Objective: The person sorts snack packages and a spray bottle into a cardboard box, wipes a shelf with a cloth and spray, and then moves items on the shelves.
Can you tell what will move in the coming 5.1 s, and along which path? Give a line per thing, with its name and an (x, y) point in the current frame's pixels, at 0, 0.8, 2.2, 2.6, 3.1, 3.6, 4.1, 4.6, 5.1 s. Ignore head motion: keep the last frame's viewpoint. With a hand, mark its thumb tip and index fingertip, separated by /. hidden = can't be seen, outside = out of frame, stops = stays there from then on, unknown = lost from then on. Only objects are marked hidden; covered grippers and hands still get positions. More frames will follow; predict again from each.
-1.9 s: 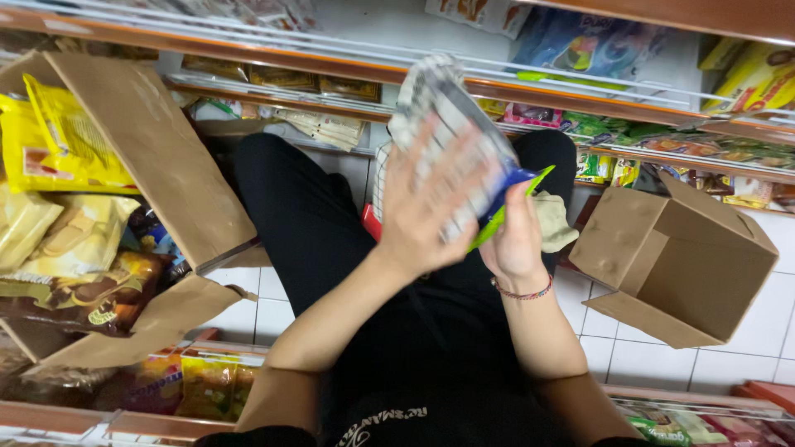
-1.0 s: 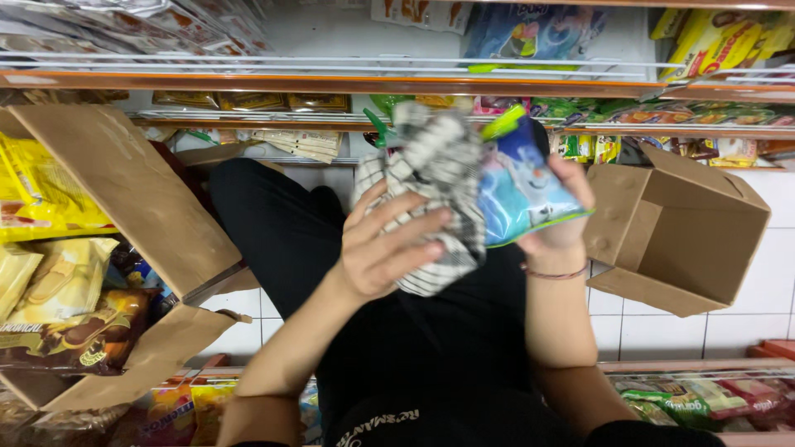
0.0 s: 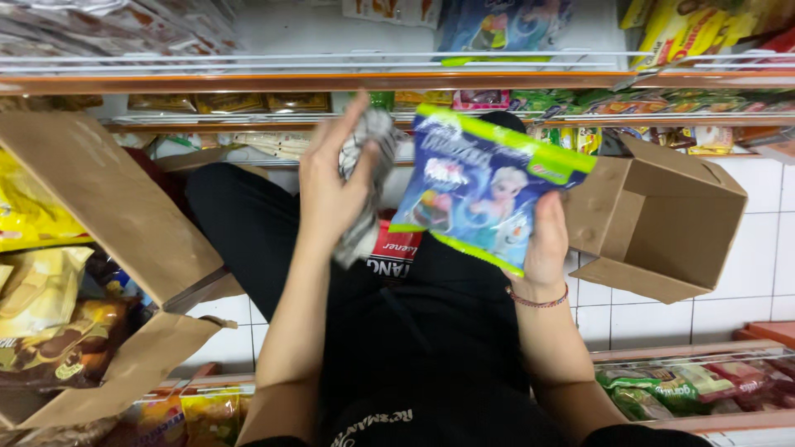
blue Frozen snack bag: (487, 189) (610, 91) (624, 66) (608, 74) (594, 74) (577, 54) (577, 54) hidden hidden
black and white checkered cloth: (364, 180) (540, 100) (601, 66) (620, 95) (580, 105) (468, 180) (79, 393) (103, 422) outside
left hand: (374, 148)/(367, 107) (544, 136)/(540, 97) (557, 90)/(554, 77) (559, 129)/(557, 77) (547, 138)/(541, 84) (445, 164)/(438, 125) (203, 298)/(170, 262) (214, 322)/(185, 301) (186, 392)/(145, 388)
right hand: (547, 194)/(517, 161) (608, 120)/(641, 90) (617, 91)/(650, 72) (613, 85)/(648, 71) (614, 84)/(623, 71) (531, 135)/(536, 120) (260, 271)/(251, 254) (236, 282)/(222, 257) (164, 389)/(140, 356)

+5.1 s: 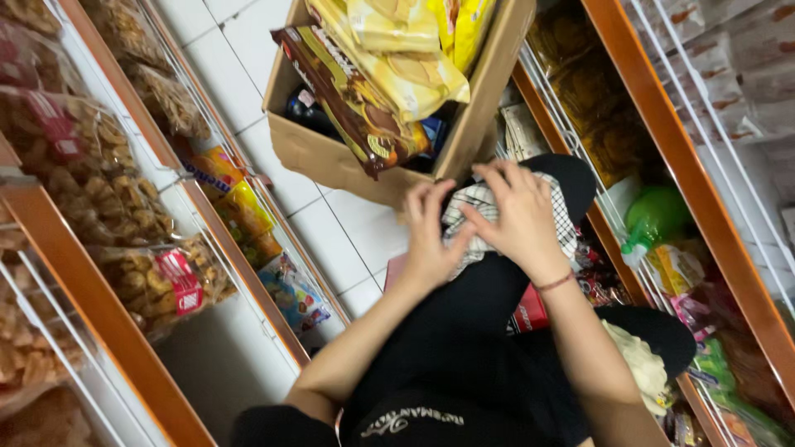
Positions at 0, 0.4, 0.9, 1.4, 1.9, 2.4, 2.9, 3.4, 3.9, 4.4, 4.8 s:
blue Frozen snack bag: hidden hidden hidden hidden hidden (426, 93) (434, 99) (316, 57) (385, 87) (535, 118) (694, 178)
black and white checkered cloth: (509, 217) (504, 239) (557, 222) (542, 192) (545, 149) stops
brown Sandwichi biscuit pack: (348, 102) (348, 102) (348, 102) (348, 102) (409, 72) (443, 53) (455, 52) (424, 29) (352, 70) stops
left hand: (468, 227)/(447, 188) (481, 229)/(499, 198) (501, 197)/(512, 170) (494, 193)/(517, 153) (441, 145)/(431, 104) (411, 105)/(402, 96) (428, 91)/(417, 108) (294, 91)/(313, 80) (329, 99)/(355, 93) (497, 166)/(489, 83) (582, 193)/(607, 127)
right hand: (465, 209)/(478, 168) (532, 253)/(528, 198) (586, 190)/(577, 186) (570, 202)/(587, 162) (449, 165)/(458, 102) (480, 108)/(500, 67) (487, 103)/(516, 68) (462, 81)/(486, 46) (470, 127)/(461, 90) (524, 156)/(547, 113) (652, 221)/(678, 183)

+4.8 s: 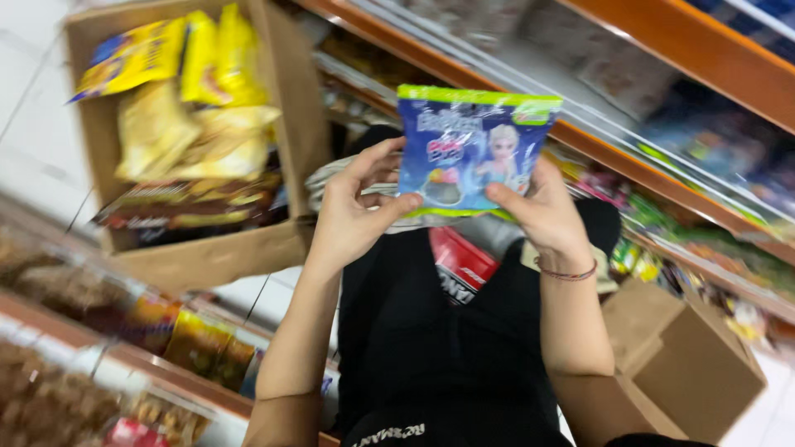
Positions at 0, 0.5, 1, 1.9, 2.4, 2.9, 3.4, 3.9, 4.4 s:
blue Frozen snack bag: (472, 149) (670, 159) (793, 179) outside outside (782, 168) outside hidden hidden
pale yellow biscuit pack: (226, 143) (226, 143) (226, 143) (226, 143) (226, 143) (226, 143) (226, 143) (226, 143) (210, 59)
left hand: (415, 202)/(401, 145) (620, 174)/(627, 136) (743, 187)/(765, 164) (722, 177)/(762, 159) (716, 184)/(729, 163) (723, 180)/(733, 157) (676, 212)/(704, 161) (290, 145)/(276, 99) (270, 140)/(259, 115)
right hand: (487, 188)/(490, 148) (643, 198)/(664, 166) (743, 205)/(775, 201) (757, 191)/(783, 189) (769, 188)/outside (755, 179)/(792, 185) (673, 181)/(696, 173) (376, 105)/(374, 81) (270, 67)/(246, 16)

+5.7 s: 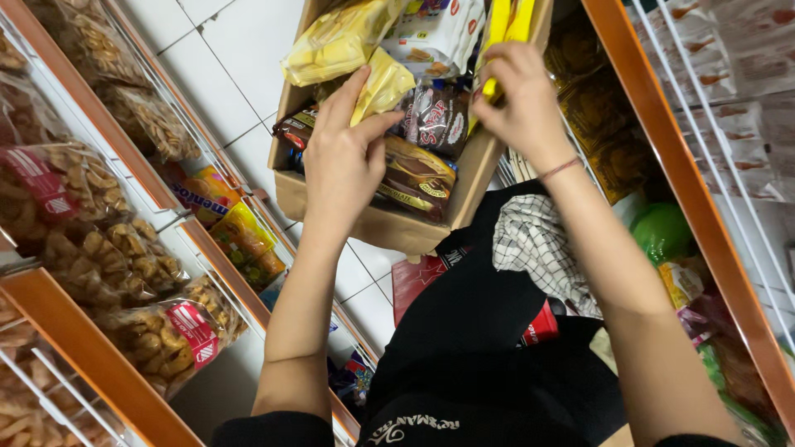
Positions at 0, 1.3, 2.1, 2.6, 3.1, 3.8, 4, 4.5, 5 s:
black and white checkered cloth: (547, 248) (547, 248) (547, 248) (547, 248) (547, 248) (595, 232) (616, 229) (776, 338) (736, 328)
pale yellow-green cloth: (604, 348) (604, 348) (604, 348) (604, 348) (604, 348) (604, 348) (688, 333) (743, 370) (754, 299)
green spray bottle: (662, 233) (662, 233) (662, 233) (662, 233) (662, 233) (662, 233) (662, 233) (662, 233) (674, 180)
brown Sandwichi biscuit pack: (397, 171) (441, 148) (570, 154) (456, 100) (655, 194) stops
pale yellow biscuit pack: (380, 87) (386, 113) (411, 121) (387, 130) (402, 126) (646, 265) stops
pale yellow biscuit pack: (338, 40) (335, 113) (368, 106) (359, 107) stops
bright yellow snack packs: (503, 37) (764, 170) stops
left hand: (376, 138)/(397, 114) (376, 136)/(393, 118) (396, 142)/(414, 127) (402, 165)/(413, 148) (421, 181)/(423, 159) (534, 244)/(571, 191) (531, 223)/(577, 189) (666, 322)/(688, 286) (645, 199)/(631, 175)
right hand: (481, 97)/(491, 81) (474, 153)/(470, 124) (551, 181)/(594, 201) (430, 176)/(438, 133) (445, 197)/(452, 156) (619, 254)/(650, 232) (636, 283)/(678, 270) (707, 334)/(692, 300) (705, 328)/(740, 311)

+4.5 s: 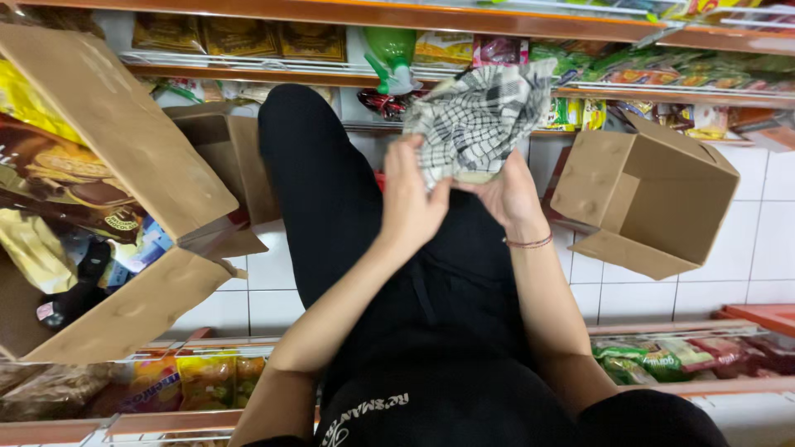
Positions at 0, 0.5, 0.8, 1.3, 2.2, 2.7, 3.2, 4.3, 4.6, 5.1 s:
black and white checkered cloth: (478, 122) (515, 128) (500, 131) (431, 144) (175, 306) (101, 233) (183, 169) (152, 211) (171, 214) (182, 196)
pale yellow-green cloth: (472, 176) (486, 85) (468, 95) (348, 163) (92, 308) outside (104, 152) (119, 177) (139, 178) (146, 157)
green spray bottle: (391, 52) (399, 49) (386, 64) (353, 139) (70, 320) (87, 300) (89, 245) (119, 241) (130, 244) (141, 233)
large cardboard box of snacks: (93, 205) (93, 205) (93, 205) (93, 205) (115, 349) (95, 310) (148, 255) (139, 275) (152, 274) (162, 255)
brown Sandwichi biscuit pack: (65, 180) (65, 180) (65, 180) (65, 180) (65, 180) (155, 213) (197, 228) (218, 264) (225, 271) (246, 243)
pale yellow biscuit pack: (35, 251) (35, 251) (35, 251) (35, 251) (35, 251) (100, 354) (192, 275) (220, 292) (217, 300) (240, 284)
bright yellow snack packs: (35, 102) (35, 102) (35, 102) (35, 102) (35, 102) (108, 197) (136, 234) (163, 245) (166, 252) (177, 240)
left hand: (444, 177)/(420, 136) (407, 77)/(385, 70) (390, 82)/(391, 83) (326, 194)/(335, 200) (144, 380)/(114, 382) (131, 341)/(89, 332) (159, 296)/(114, 281) (138, 282)/(94, 255) (147, 291)/(98, 259) (158, 280)/(107, 252)
right hand: (500, 150)/(480, 129) (532, 136)/(546, 94) (516, 136)/(525, 97) (447, 138)/(443, 101) (206, 270)/(166, 254) (109, 198)/(63, 204) (178, 171)/(154, 154) (179, 189)/(169, 169) (213, 216)/(217, 171) (243, 208)/(254, 189)

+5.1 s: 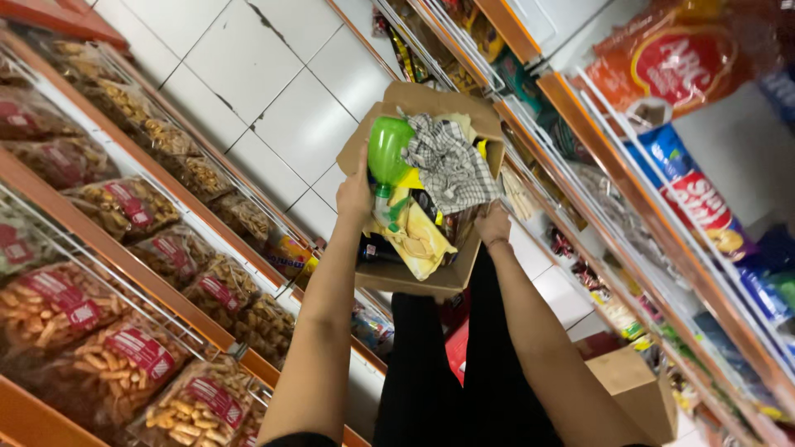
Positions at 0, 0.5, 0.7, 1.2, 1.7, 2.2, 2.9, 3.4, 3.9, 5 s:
black and white checkered cloth: (447, 161) (447, 173) (445, 184) (426, 190) (455, 235) (502, 322) (536, 445) outside outside (586, 414)
pale yellow-green cloth: (460, 125) (457, 132) (458, 139) (433, 145) (467, 191) (531, 289) outside outside outside hidden
green spray bottle: (390, 153) (385, 163) (381, 172) (361, 199) (389, 248) (438, 299) (535, 372) (544, 405) (551, 415) (602, 367)
large cardboard box of snacks: (422, 190) (428, 197) (428, 204) (427, 221) (466, 260) (508, 339) (528, 434) (523, 440) (527, 442) (563, 378)
brown Sandwichi biscuit pack: (457, 223) (460, 237) (459, 246) (461, 249) (496, 293) (514, 391) outside outside outside (533, 395)
pale yellow biscuit pack: (416, 238) (413, 246) (412, 252) (414, 268) (453, 312) (460, 382) (466, 401) (472, 396) (475, 401) (522, 343)
bright yellow snack packs: (410, 179) (482, 158) (482, 167) (463, 167) (494, 211) (537, 316) outside (523, 420) (530, 424) (576, 369)
left hand: (364, 187)/(362, 145) (368, 192)/(367, 187) (368, 198)/(370, 193) (363, 227)/(361, 227) (388, 280)/(395, 269) (433, 327)/(435, 325) (522, 359)/(519, 353) (539, 382)/(539, 378) (523, 371)/(544, 375) (571, 312)/(594, 322)
right hand: (475, 202)/(490, 196) (485, 206)/(491, 205) (486, 219)/(485, 219) (481, 219)/(482, 205) (517, 259)/(515, 237) (541, 368)/(550, 345) outside outside outside (515, 401)/(526, 417)

